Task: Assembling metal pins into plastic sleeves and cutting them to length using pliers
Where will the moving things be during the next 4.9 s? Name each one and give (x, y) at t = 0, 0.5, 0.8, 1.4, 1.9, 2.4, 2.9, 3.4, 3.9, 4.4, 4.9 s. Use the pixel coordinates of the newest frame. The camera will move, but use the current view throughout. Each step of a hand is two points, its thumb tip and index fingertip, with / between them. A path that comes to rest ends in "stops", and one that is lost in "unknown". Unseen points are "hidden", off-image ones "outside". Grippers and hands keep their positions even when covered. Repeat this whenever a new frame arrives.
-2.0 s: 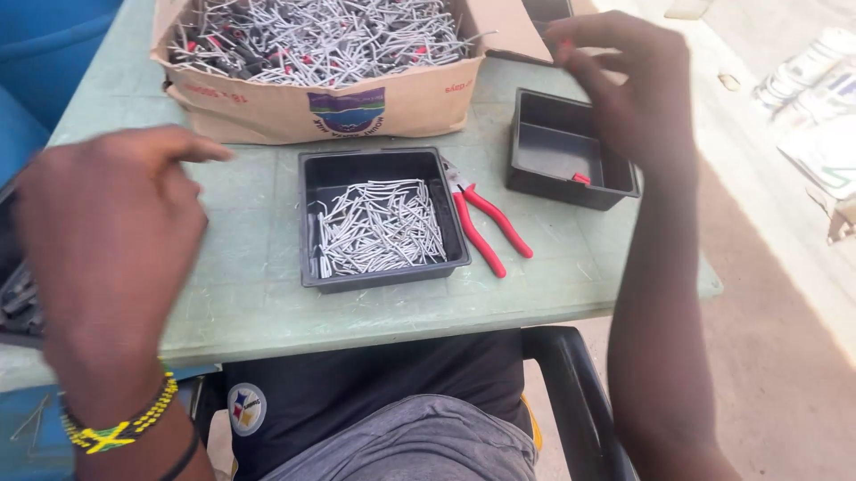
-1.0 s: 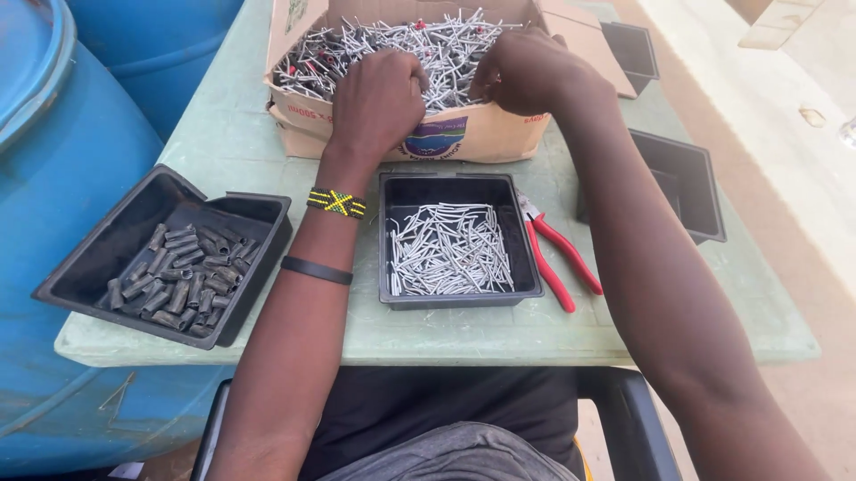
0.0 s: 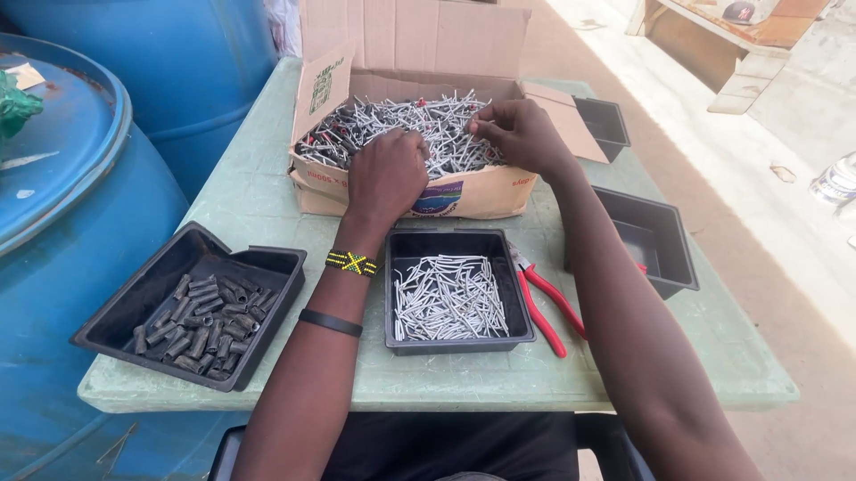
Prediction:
left hand: (412, 149)/(424, 161) (439, 152)/(453, 153) (434, 158)/(447, 165) (432, 157)/(445, 161) (428, 158)/(435, 147) (421, 157)/(426, 171) (420, 157)/(426, 173) (418, 155)/(424, 170) (419, 156)/(426, 169) (418, 153)/(433, 162) (420, 157)/(432, 170)
right hand: (473, 129)/(470, 124) (486, 139)/(477, 104) (484, 163)/(467, 159) (470, 144)/(467, 136) (489, 120)/(473, 131) (472, 160)/(464, 144) (476, 131)/(471, 94) (464, 158)/(453, 152) (454, 169)/(444, 157) (455, 158)/(451, 150) (449, 163)/(443, 153)

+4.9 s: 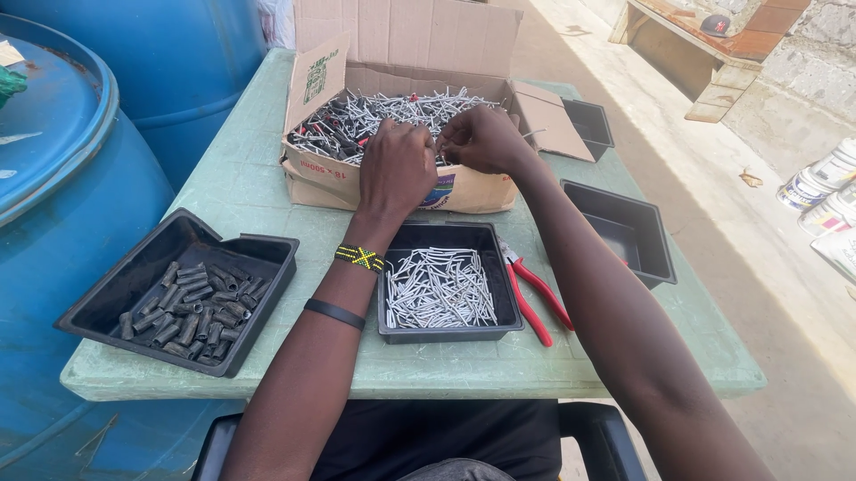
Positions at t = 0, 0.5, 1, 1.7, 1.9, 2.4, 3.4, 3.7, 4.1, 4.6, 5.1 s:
left hand: (417, 147)/(428, 160) (435, 121)/(432, 97) (431, 106)/(429, 102) (428, 145)/(426, 152) (430, 147)/(427, 154) (432, 148)/(426, 151) (425, 156)/(424, 164) (440, 145)/(434, 150) stops
right hand: (444, 155)/(439, 144) (438, 82)/(422, 81) (437, 89)/(430, 74) (430, 113)/(421, 102) (466, 156)/(455, 147) (454, 145)/(444, 155) (366, 117)/(366, 118) (478, 146)/(474, 139) (464, 151)/(466, 156) (454, 151)/(472, 136) (456, 148)/(468, 135)

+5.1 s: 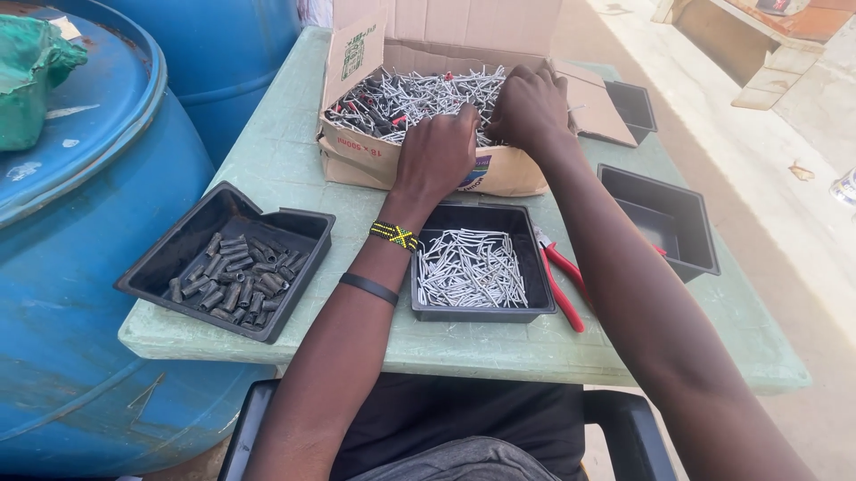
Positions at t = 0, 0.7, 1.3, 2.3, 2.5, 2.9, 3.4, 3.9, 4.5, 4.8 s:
small red plastic sleeve: hidden hidden hidden hidden hidden (518, 137) (640, 198) (637, 219) (635, 246) (635, 246)
left hand: (472, 122)/(466, 129) (477, 122)/(485, 119) (484, 136)/(482, 130) (466, 124)/(471, 122) (466, 126)/(470, 122) (484, 128)/(492, 124) (497, 135)/(510, 133) (471, 133)/(475, 138) (474, 136)/(469, 145) (477, 137)/(469, 144)
right hand: (490, 127)/(503, 115) (514, 95)/(517, 114) (496, 114)/(495, 123) (515, 117)/(503, 112) (491, 135)/(481, 137) (507, 90)/(513, 95) (647, 198)/(640, 196) (511, 132)/(496, 133) (481, 144)/(487, 143) (484, 136)/(482, 136)

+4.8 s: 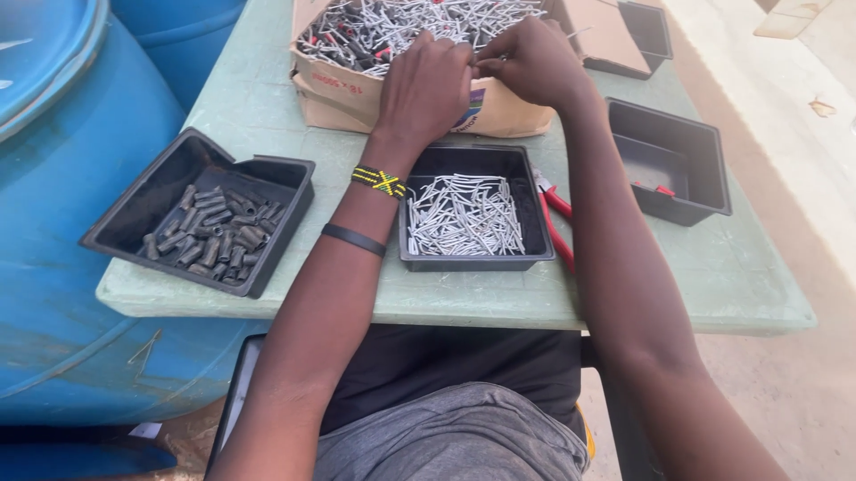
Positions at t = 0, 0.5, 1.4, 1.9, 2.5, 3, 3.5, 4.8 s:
red-handled pliers: (552, 212) (552, 212) (552, 212) (552, 212) (552, 212) (552, 212) (552, 212) (604, 156)
long bent metal pin: hidden hidden hidden hidden (491, 25) (445, 29) hidden outside
bent metal pin: hidden hidden hidden hidden (440, 25) (448, 23) (446, 18) outside
left hand: (468, 65)/(459, 74) (460, 61)/(461, 49) (478, 38)/(457, 53) (478, 34)/(463, 47) outside outside (486, 4)/(487, 33) outside/(484, 17)
right hand: (477, 64)/(474, 65) (474, 51)/(482, 55) (497, 53)/(488, 40) (469, 70)/(469, 75) outside (516, 4)/outside unknown

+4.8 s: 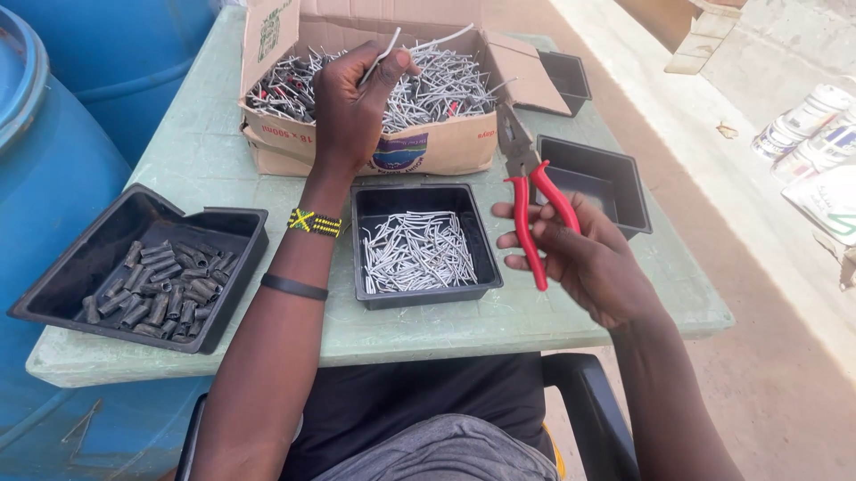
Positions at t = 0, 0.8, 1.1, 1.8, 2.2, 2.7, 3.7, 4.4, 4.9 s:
red-handled pliers: (532, 191) (492, 204) (495, 204) (481, 215) (477, 220) (477, 230) (484, 237) (461, 241) (469, 233)
long bent metal pin: (437, 41) (420, 148) (432, 164) (432, 167) (435, 179) (443, 176) (454, 189) (442, 180) (450, 183)
bent metal pin: (381, 56) (383, 149) (405, 166) (402, 169) (414, 179) (422, 179) (429, 186) (419, 176) (424, 184)
left hand: (404, 55)/(416, 76) (392, 154)/(394, 161) (406, 167)/(403, 175) (407, 170)/(403, 176) (413, 180)/(413, 187) (397, 178)/(423, 175) (415, 181)/(420, 195) (417, 168)/(411, 182) (407, 175)/(420, 182)
right hand: (539, 228)/(539, 219) (520, 300)/(468, 219) (517, 294)/(471, 215) (496, 284)/(460, 222) (484, 259)/(468, 217) (484, 260)/(452, 245) (466, 256)/(453, 280) (443, 229)/(414, 278) (426, 228)/(439, 274)

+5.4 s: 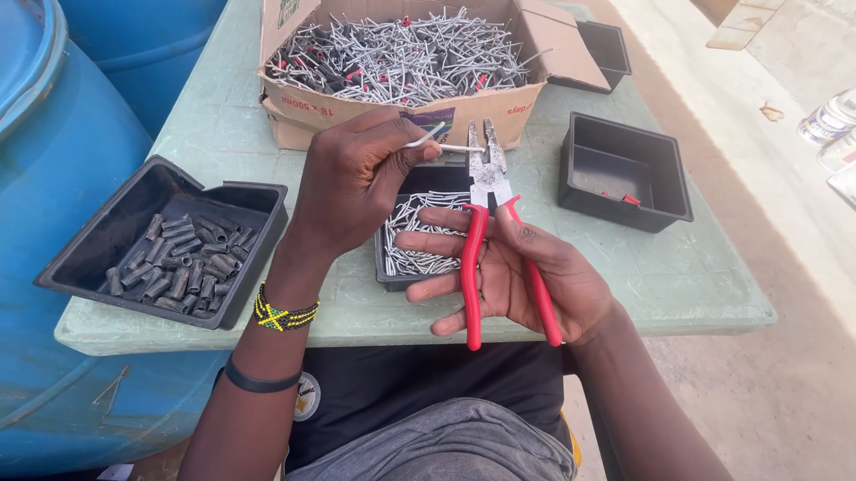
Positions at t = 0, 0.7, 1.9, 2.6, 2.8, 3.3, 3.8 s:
red-handled pliers: (494, 222) (501, 231) (497, 246) (506, 242) (513, 237) (516, 246) (540, 240)
long bent metal pin: (459, 148) (454, 135) (443, 129) (459, 170) (434, 173) (453, 141) (450, 125)
bent metal pin: (424, 138) (411, 129) (390, 128) (413, 154) (409, 159) (419, 137) (402, 126)
left hand: (426, 142)/(426, 152) (426, 131)/(426, 158) (413, 125)/(401, 170) (429, 159)/(411, 196) (415, 161)/(386, 194) (429, 141)/(439, 160) (413, 128)/(431, 152)
right hand: (501, 207)/(419, 217) (504, 217)/(432, 232) (510, 225)/(447, 241) (509, 222)/(473, 221) (515, 225)/(500, 234) (531, 290)/(484, 215) (539, 219)/(489, 214)

